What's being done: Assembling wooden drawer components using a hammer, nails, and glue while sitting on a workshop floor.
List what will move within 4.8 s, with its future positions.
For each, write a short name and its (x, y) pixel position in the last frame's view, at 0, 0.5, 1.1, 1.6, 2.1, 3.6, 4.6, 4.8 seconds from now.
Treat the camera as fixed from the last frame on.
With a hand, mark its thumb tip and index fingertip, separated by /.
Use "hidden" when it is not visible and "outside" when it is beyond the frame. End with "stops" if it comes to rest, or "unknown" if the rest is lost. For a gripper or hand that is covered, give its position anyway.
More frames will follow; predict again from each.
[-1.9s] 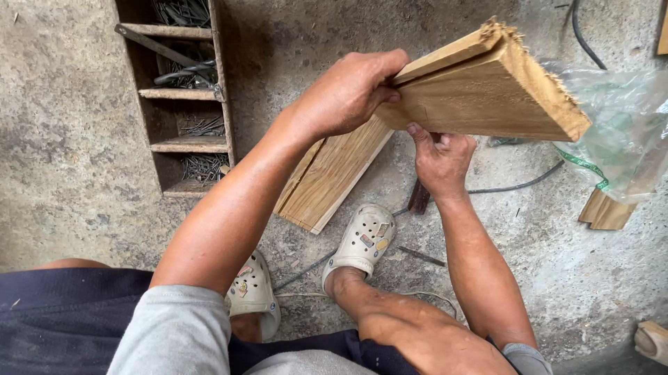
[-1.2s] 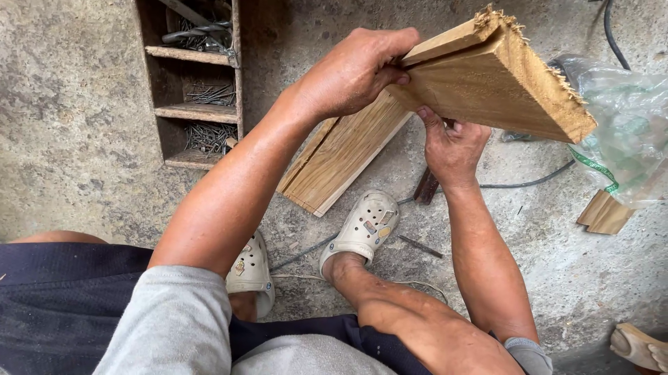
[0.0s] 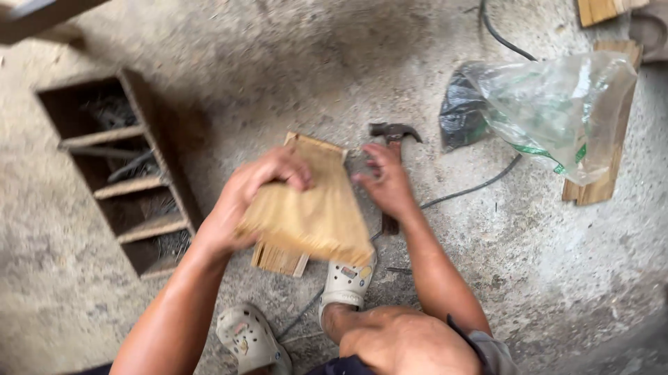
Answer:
plain grooved wooden side board: (311, 206) (300, 224) (309, 231) (313, 235) (315, 230) (328, 222) (382, 187) (404, 158)
left hand: (278, 229)/(294, 188) (296, 200)/(299, 197) (321, 215)/(312, 205) (320, 217)/(313, 208) (323, 215)/(314, 204) (328, 222)/(317, 204) (340, 192)/(328, 171) (346, 188)/(331, 158)
right hand: (353, 177)/(363, 145) (337, 180)/(338, 157) (342, 175)/(341, 159) (342, 174)/(341, 162) (343, 173)/(342, 161) (348, 169)/(348, 155) (335, 166)/(337, 154) (346, 157)/(352, 140)

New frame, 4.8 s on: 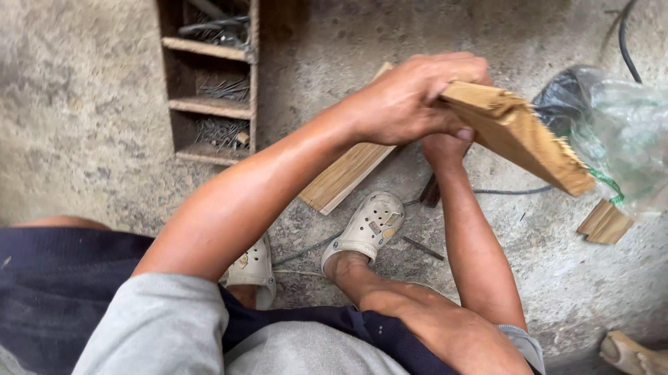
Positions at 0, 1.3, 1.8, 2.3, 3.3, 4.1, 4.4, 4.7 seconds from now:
plain grooved wooden side board: (511, 133) (499, 124) (493, 122) (504, 95) (445, 151) (491, 144) (505, 147) (511, 141)
claw hammer with wooden handle: (430, 191) outside outside (537, 210) (461, 174) outside (651, 286) outside
left hand: (475, 136)/(482, 95) (471, 146)/(477, 109) (462, 137)/(478, 99) (467, 124)/(491, 82) (463, 152)/(473, 129) (474, 164)/(484, 136) (473, 165)/(494, 137) (477, 163)/(500, 126)
right hand: (421, 110)/(435, 94) (566, 304)/outside (621, 324)/outside (578, 309)/outside (446, 196)/(484, 176) (664, 284)/outside (640, 327)/outside (632, 357)/outside

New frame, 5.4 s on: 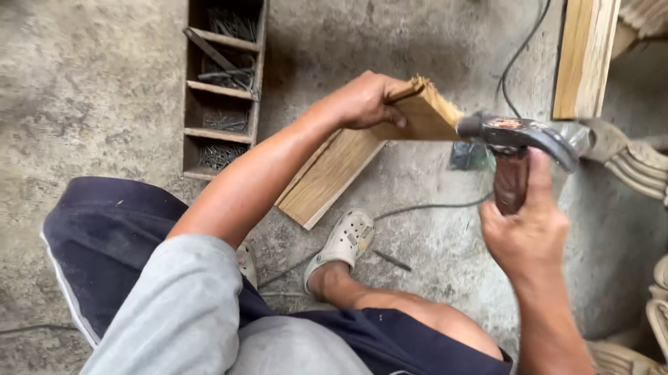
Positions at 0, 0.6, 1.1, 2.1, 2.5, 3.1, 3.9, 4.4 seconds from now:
plain grooved wooden side board: (420, 112) (403, 119) (403, 119) (454, 138) (441, 126) (430, 127) stops
carved wooden drawer front: (329, 175) (329, 175) (338, 168) (381, 58) (410, 52) (356, 54) (366, 60) (370, 39)
claw hammer with wooden handle: (511, 167) (441, 216) (415, 234) (415, 234) (415, 234) (428, 221) outside (604, 175)
left hand: (405, 126)/(420, 101) (346, 136)/(333, 96) (334, 170)/(321, 131) (340, 93)/(385, 43) (356, 82)/(421, 53) (371, 100)/(424, 88) (384, 111)/(437, 97) (381, 110)/(439, 95)
right hand: (495, 201)/(543, 150) (428, 226)/(453, 203) (443, 129)/(459, 90) (461, 212)/(482, 202) (409, 185)/(431, 158) (409, 234)/(417, 228) (564, 206)/(641, 168) (519, 215)/(594, 172)

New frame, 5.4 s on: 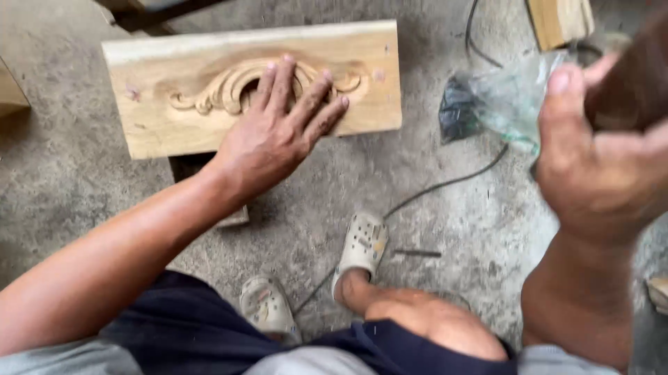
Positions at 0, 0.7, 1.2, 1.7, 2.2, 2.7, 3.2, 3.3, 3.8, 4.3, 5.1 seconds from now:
plain grooved wooden side board: hidden hidden (374, 98) (416, 82) (426, 179) (360, 254) (414, 149) (412, 147) (388, 123) (346, 83) (401, 134)
carved wooden drawer front: (254, 89) (245, 81) (241, 39) (264, 168) (289, 205) (295, 156) (309, 202) (318, 203) (374, 105) stops
claw hammer with wooden handle: (631, 83) (498, 80) (468, 203) (431, 261) (436, 254) stops
left hand: (306, 135)/(347, 105) (307, 127)/(346, 97) (221, 74)/(244, 43) (266, 155)/(274, 128) (290, 197)/(304, 170) (289, 179)/(297, 160) (309, 171)/(305, 159) (301, 176)/(296, 158) (403, 145)/(472, 121) (347, 167)/(368, 139) (397, 173)/(409, 160)
right hand: (574, 120)/(595, 81) (482, 115)/(543, 48) (453, 206)/(490, 173) (422, 263)/(440, 253) (420, 199)/(418, 185) (380, 292)/(383, 264) (401, 174)/(407, 162) (407, 164)/(415, 149) outside outside (389, 159)/(371, 151)

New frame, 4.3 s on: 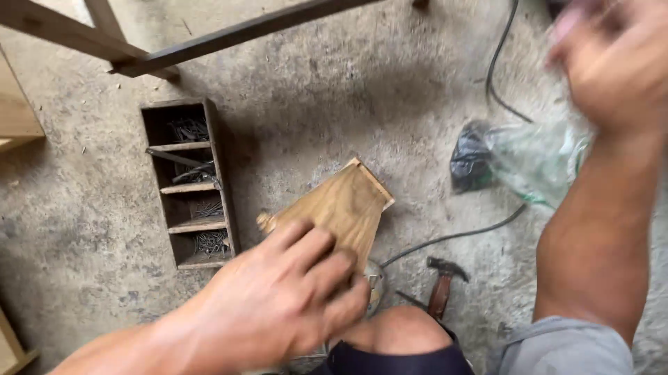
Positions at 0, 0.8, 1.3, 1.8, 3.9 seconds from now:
plain grooved wooden side board: (334, 214) (409, 220) (409, 221) (419, 207) (442, 199)
thin glue applicator stick: hidden (382, 191) (385, 196) (410, 221) hidden
left hand: (327, 318)/(352, 283) (398, 277)/(411, 265) (399, 273)/(410, 266) (417, 248)/(433, 228) (473, 171)/(462, 176)
right hand: (573, 37)/(604, 13) (411, 199)/(392, 190) (409, 196)/(395, 196) (441, 221)/(425, 213) (419, 257)/(411, 232)

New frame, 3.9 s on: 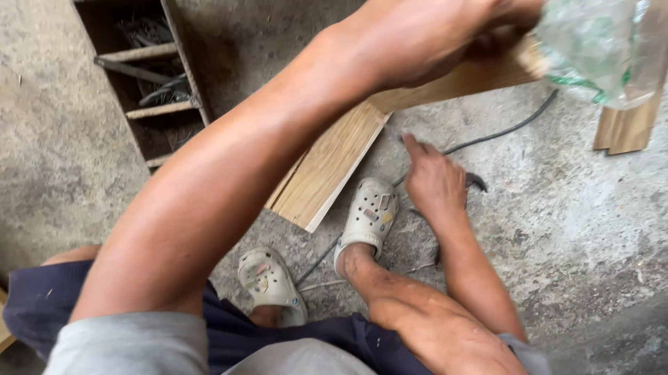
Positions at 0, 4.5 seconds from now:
plain grooved wooden side board: (459, 81) (132, 97)
left hand: (511, 30)/(491, 43) (78, 208)/outside
right hand: (419, 163)/(411, 135) (461, 170)/(478, 124)

